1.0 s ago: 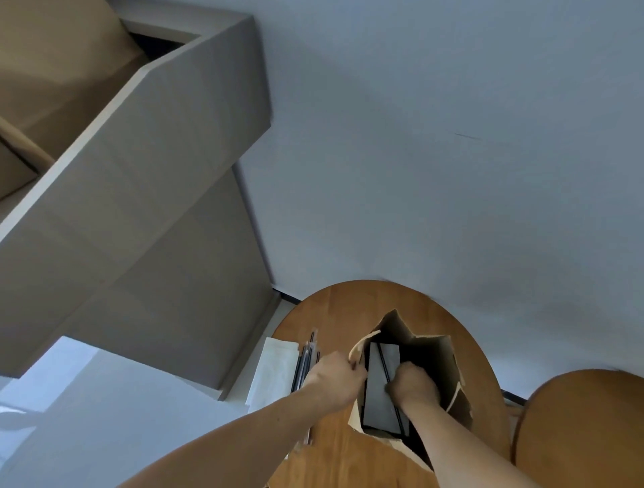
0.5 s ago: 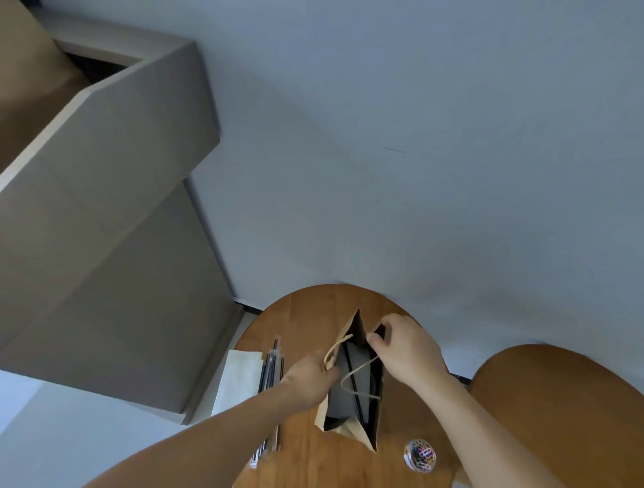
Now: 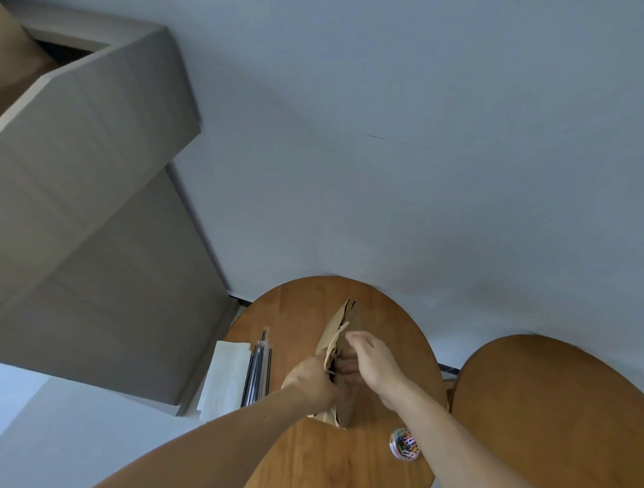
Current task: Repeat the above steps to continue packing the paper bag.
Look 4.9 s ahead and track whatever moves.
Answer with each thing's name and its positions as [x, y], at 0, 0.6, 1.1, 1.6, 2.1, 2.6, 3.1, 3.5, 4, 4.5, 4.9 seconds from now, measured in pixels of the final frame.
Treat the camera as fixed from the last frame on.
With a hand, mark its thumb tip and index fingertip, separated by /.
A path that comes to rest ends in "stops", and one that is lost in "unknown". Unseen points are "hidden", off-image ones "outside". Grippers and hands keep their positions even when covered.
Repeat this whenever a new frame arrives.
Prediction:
brown paper bag with handles: [337, 370] [350, 373] [357, 370] [365, 366] [367, 368] [367, 367] [367, 368] [367, 368] [366, 368] [364, 368] [355, 368]
left hand: [348, 384]/[343, 377] [338, 345]/[337, 352] [335, 340]/[339, 339] [343, 339]/[346, 338] [343, 340]/[347, 339] [343, 340]/[346, 337] [344, 340]/[346, 338] [344, 340]/[347, 337] [344, 339]/[348, 337] [343, 340]/[344, 338] [343, 340]/[341, 342]
right hand: [351, 336]/[340, 339] [376, 348]/[385, 350] [415, 339]/[415, 330] [409, 428]/[408, 432] [409, 438]/[406, 439] [411, 437]/[409, 441] [406, 438]/[409, 443] [405, 440]/[410, 439] [406, 441]/[412, 440] [400, 433]/[396, 434] [357, 358]/[352, 351]

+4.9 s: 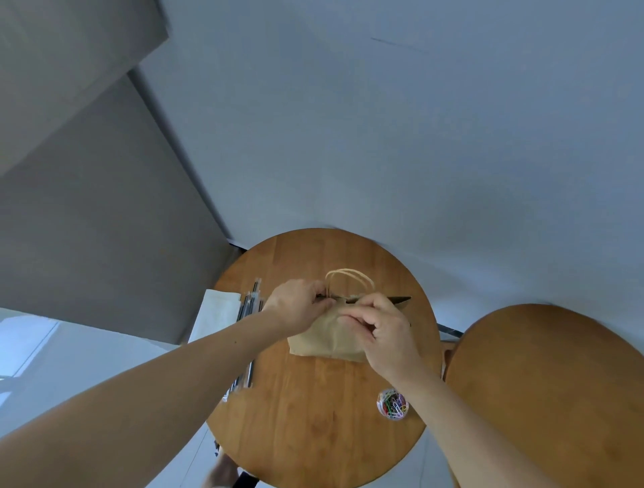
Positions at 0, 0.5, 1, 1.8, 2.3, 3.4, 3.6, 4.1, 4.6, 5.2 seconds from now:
brown paper bag with handles: [342, 328] [342, 331] [338, 329] [342, 333] [344, 335] [341, 329] [333, 309] [95, 207] hidden outside
red paper clip: [342, 315] [339, 296] [334, 295] [335, 300] [339, 305] [337, 299] [323, 265] outside hidden hidden
left hand: [330, 298]/[329, 300] [331, 296]/[329, 301] [327, 295]/[325, 304] [330, 297]/[329, 305] [331, 300]/[326, 312] [285, 308]/[274, 326] [266, 289]/[270, 296] outside unknown
right hand: [342, 319]/[338, 311] [345, 295]/[342, 286] [344, 288]/[337, 282] [338, 298]/[338, 297] [340, 300]/[342, 302] [390, 307]/[397, 312] [387, 275]/[390, 282] [233, 51]/[230, 67] unknown

